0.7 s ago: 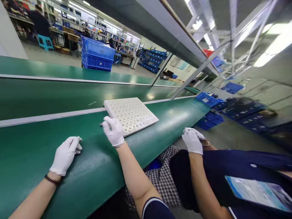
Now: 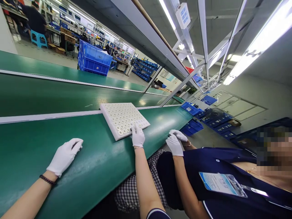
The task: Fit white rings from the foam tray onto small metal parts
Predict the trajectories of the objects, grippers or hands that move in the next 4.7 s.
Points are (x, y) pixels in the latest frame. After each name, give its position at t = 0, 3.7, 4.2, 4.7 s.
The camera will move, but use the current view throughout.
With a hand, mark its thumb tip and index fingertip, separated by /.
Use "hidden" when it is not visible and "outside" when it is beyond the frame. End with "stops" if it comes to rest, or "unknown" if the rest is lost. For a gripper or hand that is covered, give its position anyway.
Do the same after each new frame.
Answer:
small dark metal cylinder: (131, 130) (71, 142) (74, 140) (75, 140)
small white ring: hidden (76, 142) (79, 139) (80, 138)
left hand: (82, 142)/(82, 144) (67, 141)/(71, 143) (67, 139)/(72, 140) unknown
right hand: (132, 128)/(136, 125) (66, 151)/(70, 141) (81, 133)/(74, 141) (81, 137)/(77, 133)

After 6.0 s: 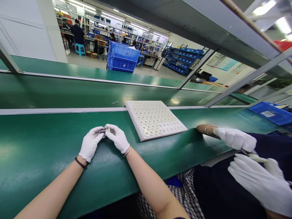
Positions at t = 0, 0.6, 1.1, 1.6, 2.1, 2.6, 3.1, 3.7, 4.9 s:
left hand: (104, 134)/(101, 128) (106, 135)/(103, 130) (103, 135)/(100, 134) (110, 143)/(111, 143) (110, 143)/(110, 142) (110, 143)/(109, 142) (110, 143)/(108, 141) (109, 143)/(107, 140) (109, 142)/(109, 142)
right hand: (106, 134)/(106, 126) (104, 134)/(105, 127) (102, 154)/(101, 147) unknown

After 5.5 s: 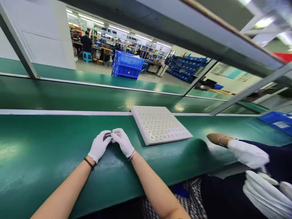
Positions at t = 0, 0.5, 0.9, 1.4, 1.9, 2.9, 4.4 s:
right hand: (112, 134)/(113, 133) (113, 140)/(114, 133) (112, 139)/(113, 133) (114, 139)/(114, 131) (114, 139)/(115, 131) (114, 141)/(115, 132) (169, 133)/(171, 130)

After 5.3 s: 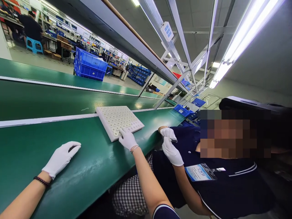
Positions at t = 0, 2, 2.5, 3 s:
small dark metal cylinder: hidden (123, 127) (123, 119) (123, 128)
left hand: (80, 147)/(80, 147) (80, 146)/(81, 144) (82, 143)/(83, 142) (79, 146)/(80, 145)
right hand: (122, 137)/(120, 132) (162, 143)/(157, 136) (164, 139)/(158, 135) (123, 127)/(125, 126)

